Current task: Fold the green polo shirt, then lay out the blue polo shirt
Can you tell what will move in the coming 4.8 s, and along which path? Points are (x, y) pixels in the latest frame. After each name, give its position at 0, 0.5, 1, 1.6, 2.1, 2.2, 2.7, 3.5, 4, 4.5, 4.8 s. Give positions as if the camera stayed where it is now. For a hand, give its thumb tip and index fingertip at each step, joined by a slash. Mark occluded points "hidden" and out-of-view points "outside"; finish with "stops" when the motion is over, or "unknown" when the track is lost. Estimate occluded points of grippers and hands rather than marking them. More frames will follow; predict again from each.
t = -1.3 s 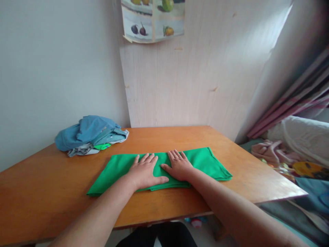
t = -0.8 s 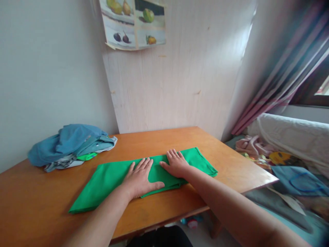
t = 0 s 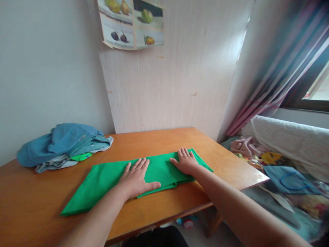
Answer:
right hand: (169, 160)/(178, 151) (179, 156)/(188, 149) (187, 156)/(192, 150) (176, 181)/(177, 166) (181, 168)/(184, 161) (180, 160)/(183, 155) (174, 157)/(179, 149) (151, 168)/(155, 157) (145, 172)/(144, 164) unknown

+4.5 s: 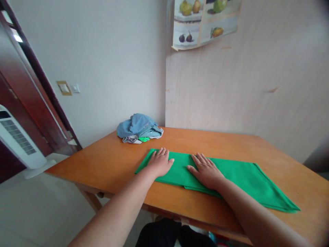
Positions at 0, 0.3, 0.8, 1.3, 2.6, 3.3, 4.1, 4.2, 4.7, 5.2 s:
green polo shirt: (191, 173) (192, 173) (193, 173) (194, 172) (194, 169) (199, 172) (196, 173) (195, 173) (197, 171) (195, 170)
left hand: (174, 159)/(170, 151) (174, 162)/(161, 150) (172, 161)/(161, 149) (172, 160)/(159, 149) (186, 161)/(184, 154) (212, 182)/(200, 158) (213, 183)/(199, 158) unknown

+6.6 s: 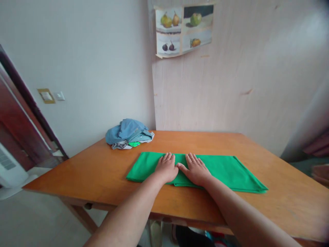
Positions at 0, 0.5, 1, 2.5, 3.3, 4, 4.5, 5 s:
green polo shirt: (182, 170) (179, 172) (180, 172) (183, 171) (196, 170) (185, 171) (184, 172) (194, 171)
left hand: (178, 164)/(174, 156) (162, 162)/(152, 154) (157, 160)/(148, 154) (144, 160)/(141, 162) (163, 147)/(161, 145) (145, 155)/(144, 155) (144, 155)/(145, 155) (164, 149)/(163, 148)
right hand: (178, 165)/(186, 156) (178, 168)/(186, 156) (178, 168)/(186, 156) (178, 167)/(186, 156) (177, 167)/(185, 156) (179, 153)/(182, 150) unknown

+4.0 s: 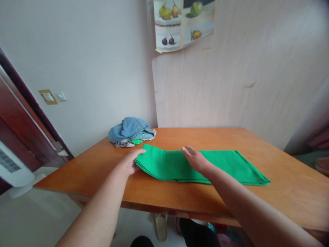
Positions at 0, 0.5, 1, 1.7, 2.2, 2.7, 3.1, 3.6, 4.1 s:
green polo shirt: (188, 167) (187, 167) (197, 167) (208, 165) stops
left hand: (148, 152)/(147, 152) (147, 152)/(148, 152) (167, 146)/(166, 145) (185, 159)/(183, 159) (179, 151)/(181, 150) (179, 151)/(181, 150) (184, 155)/(183, 151) (188, 158)/(185, 150) (190, 162)/(186, 152)

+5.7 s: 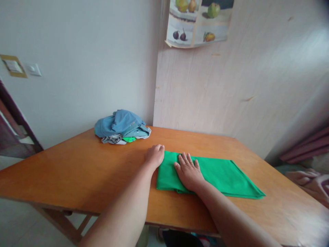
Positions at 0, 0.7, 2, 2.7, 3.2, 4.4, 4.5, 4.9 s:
green polo shirt: (203, 175) (203, 175) (201, 174) (199, 174) (199, 173) (191, 173) stops
right hand: (175, 164)/(179, 156) (175, 165)/(178, 157) (200, 170)/(200, 164) (231, 168)/(235, 167) (233, 171)/(243, 176) (201, 170)/(200, 166) (199, 171)/(198, 167) (198, 161)/(197, 164)

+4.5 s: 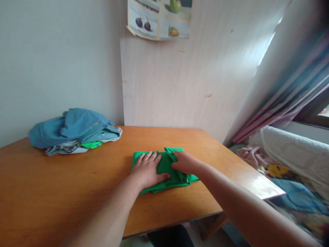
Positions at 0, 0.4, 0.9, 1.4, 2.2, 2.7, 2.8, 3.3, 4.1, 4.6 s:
left hand: (170, 176)/(162, 156) (170, 176)/(161, 157) (169, 176)/(161, 156) (172, 173)/(171, 158) (173, 173)/(174, 165) (174, 177)/(174, 165) (174, 178)/(173, 166) (174, 179)/(172, 166) (158, 163)/(163, 156) (158, 164)/(152, 153)
right hand: (174, 166)/(173, 162) (172, 157)/(172, 159) (167, 162)/(166, 153) (168, 163)/(166, 154) (179, 142)/(177, 141) (172, 142)/(173, 146) (171, 141)/(173, 147) (174, 142)/(176, 146) (164, 165)/(165, 154) (191, 159)/(193, 161)

